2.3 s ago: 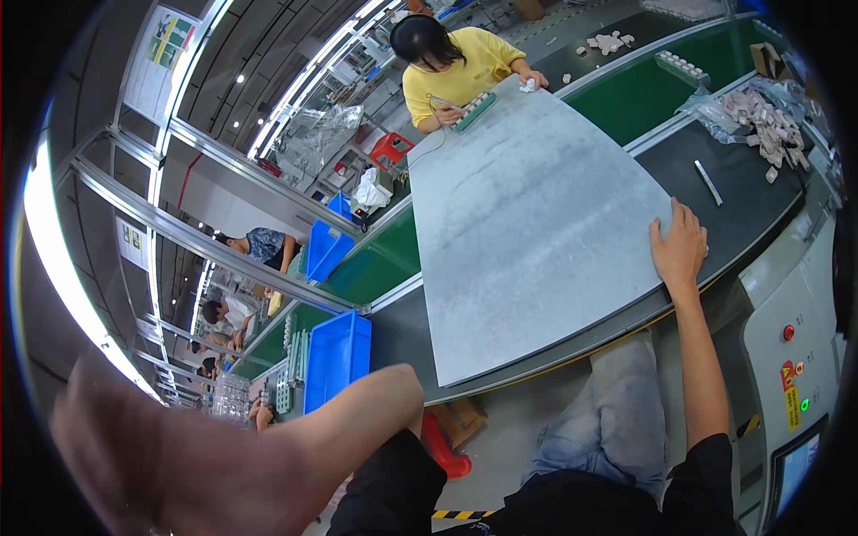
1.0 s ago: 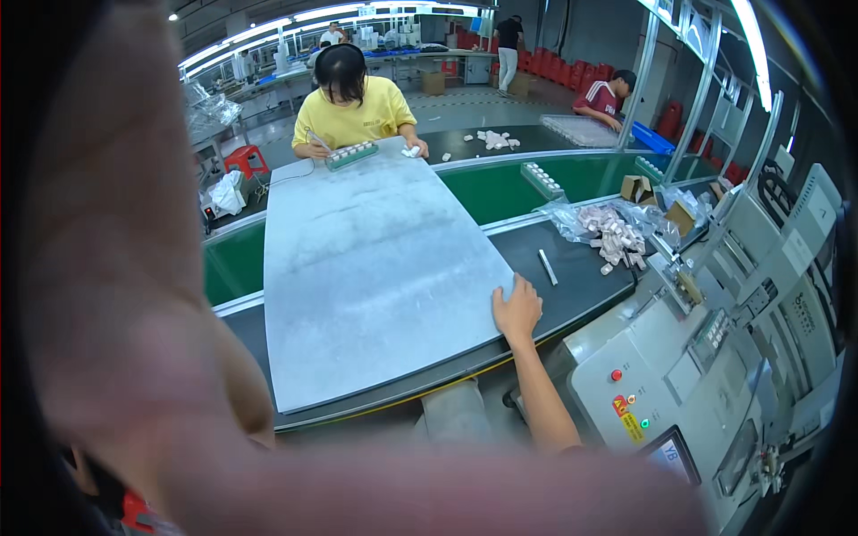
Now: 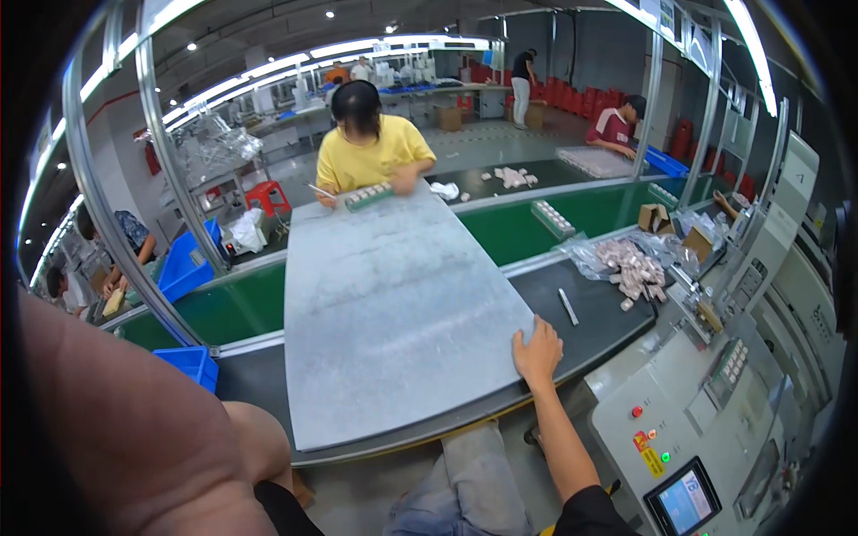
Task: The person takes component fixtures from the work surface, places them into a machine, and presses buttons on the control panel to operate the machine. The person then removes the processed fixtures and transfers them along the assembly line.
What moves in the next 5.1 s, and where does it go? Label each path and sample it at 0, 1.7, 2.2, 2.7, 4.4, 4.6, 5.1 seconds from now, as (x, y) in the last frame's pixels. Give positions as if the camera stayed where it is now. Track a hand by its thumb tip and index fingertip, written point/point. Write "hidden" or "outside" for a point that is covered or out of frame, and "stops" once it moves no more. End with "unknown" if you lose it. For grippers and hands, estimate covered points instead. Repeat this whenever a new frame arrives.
green fixture with white components: (369, 197) (369, 197) (385, 252) (404, 268) (483, 369) (484, 370) (638, 426)
right hand: (521, 332)/(539, 317) (530, 333)/(550, 319) (526, 330)/(542, 314) (530, 330)/(546, 314) (486, 414)/(523, 375) (482, 408)/(511, 377) (623, 473)/(646, 459)

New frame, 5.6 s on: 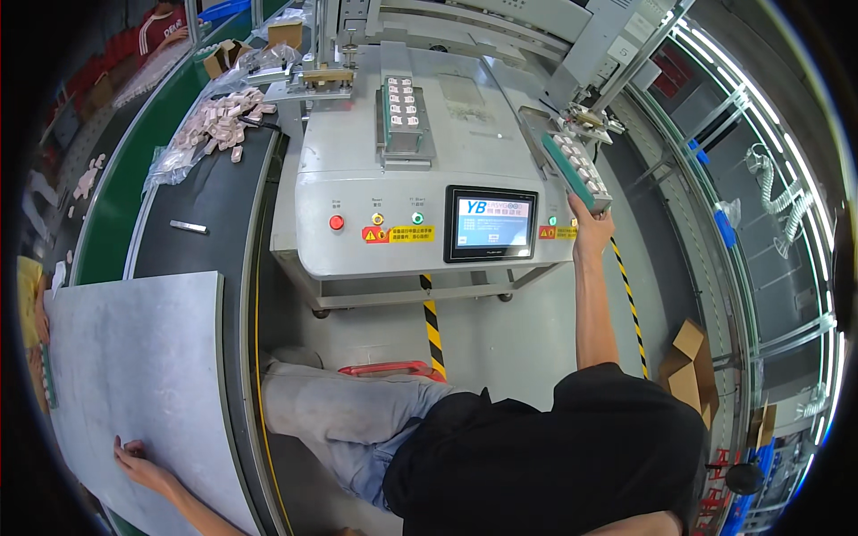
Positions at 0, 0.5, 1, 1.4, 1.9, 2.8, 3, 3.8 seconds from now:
green fixture with white components: (576, 170) (575, 165) (565, 145) (564, 136) (553, 128) stops
green fixture with white components: (401, 107) (401, 107) (401, 107) (401, 107) (401, 107) (401, 107) (401, 107) (440, 144)
right hand: (572, 198)/(589, 189) (570, 188)/(580, 193) (555, 164)/(591, 183) (552, 152)/(596, 175) (551, 232)/(569, 223) (524, 194)/(542, 185) (436, 150)/(472, 126) (449, 178)/(466, 150)

